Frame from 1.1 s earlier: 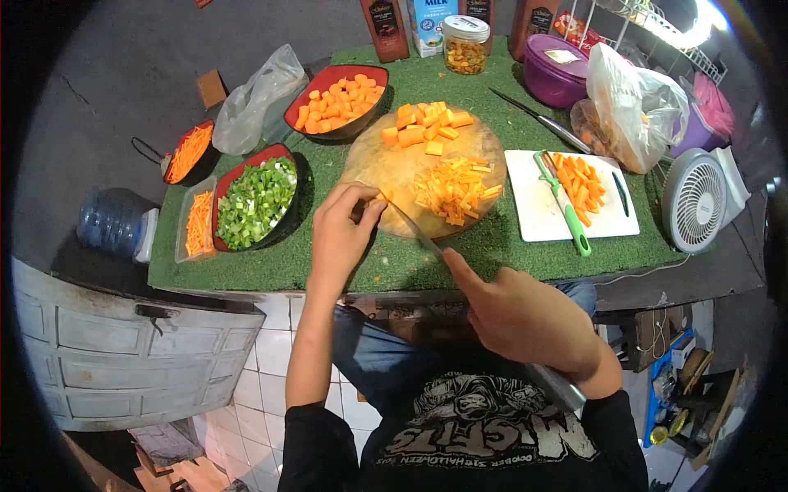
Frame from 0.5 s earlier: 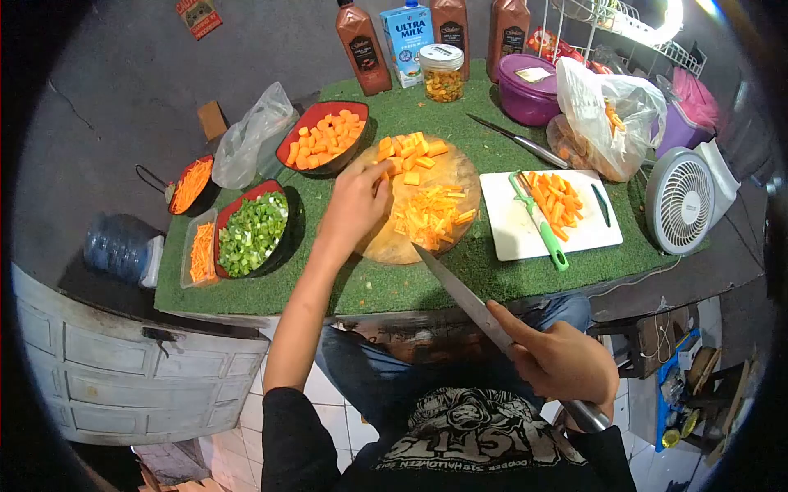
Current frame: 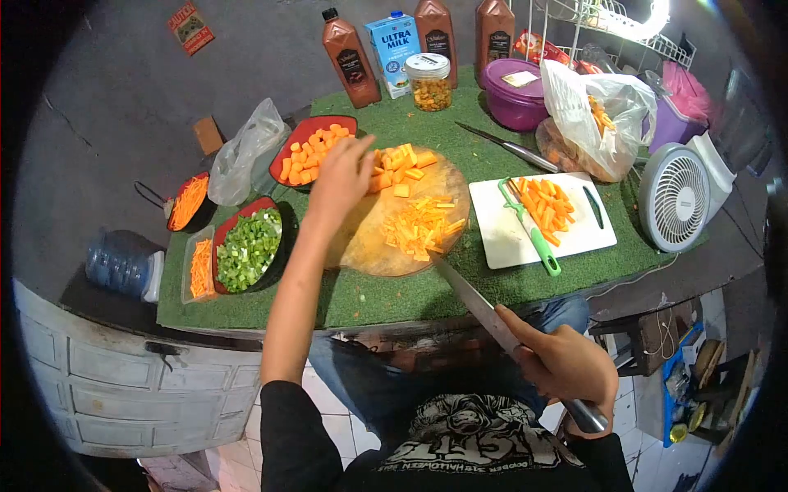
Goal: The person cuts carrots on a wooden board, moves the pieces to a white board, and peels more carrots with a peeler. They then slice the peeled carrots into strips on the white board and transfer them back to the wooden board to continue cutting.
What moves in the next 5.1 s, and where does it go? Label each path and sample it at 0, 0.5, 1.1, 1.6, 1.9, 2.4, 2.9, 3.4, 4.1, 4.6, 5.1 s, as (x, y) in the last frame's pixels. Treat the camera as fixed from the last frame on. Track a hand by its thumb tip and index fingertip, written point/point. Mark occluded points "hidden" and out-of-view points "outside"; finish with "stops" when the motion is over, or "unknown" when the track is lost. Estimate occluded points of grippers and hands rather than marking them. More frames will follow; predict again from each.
large steel kitchen knife: (492, 323) (469, 315) (480, 313) (463, 314) (438, 300) (380, 272) (374, 266) (382, 274) (470, 328) (500, 319) (493, 307)
small carrot chunk: hidden hidden (337, 134) (342, 222) (352, 235) (354, 238) (353, 238) (349, 229) (367, 206) (386, 153) (382, 150)
left hand: (369, 154)/(372, 138) (328, 163)/(336, 149) (331, 143)/(332, 135) (330, 226)/(330, 209) (336, 236)/(334, 220) (340, 230)/(338, 227) (340, 230)/(338, 225) (356, 231)/(346, 220) (371, 216)/(363, 196) (383, 161)/(389, 143) (343, 134)/(345, 123)
right hand: (521, 363)/(506, 306) (509, 357)/(481, 303) (516, 351)/(492, 296) (509, 362)/(479, 301) (475, 345)/(451, 281) (415, 322)/(393, 262) (405, 330)/(394, 273) (421, 327)/(406, 278) (509, 371)/(485, 313) (536, 367)/(515, 305) (534, 354)/(510, 293)

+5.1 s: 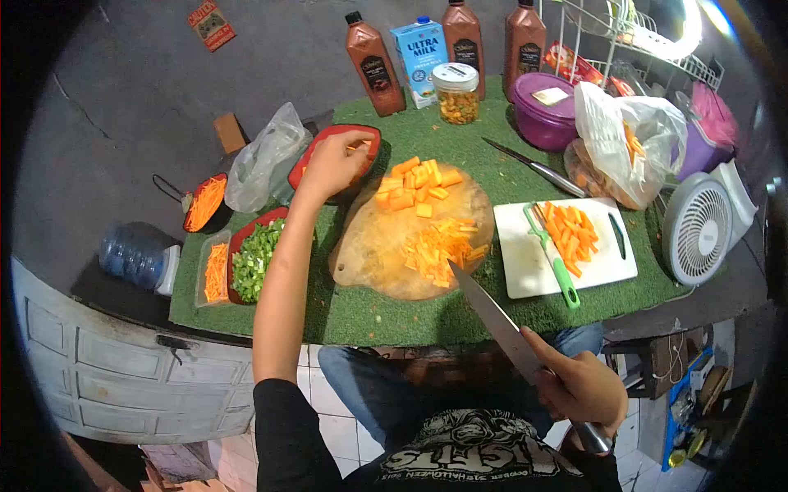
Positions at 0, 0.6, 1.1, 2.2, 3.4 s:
large steel kitchen knife: (510, 341) (514, 327) (513, 334) (401, 298) (406, 312)
small carrot chunk: hidden hidden (354, 155) (371, 256) (367, 249)
left hand: (366, 148)/(367, 136) (349, 169)/(364, 157) (346, 161)/(354, 148) (360, 253)/(359, 248) (374, 253)/(362, 245)
right hand: (545, 389)/(528, 329) (549, 369)/(531, 315) (546, 377)/(529, 323) (429, 348)/(413, 286) (441, 378)/(432, 315)

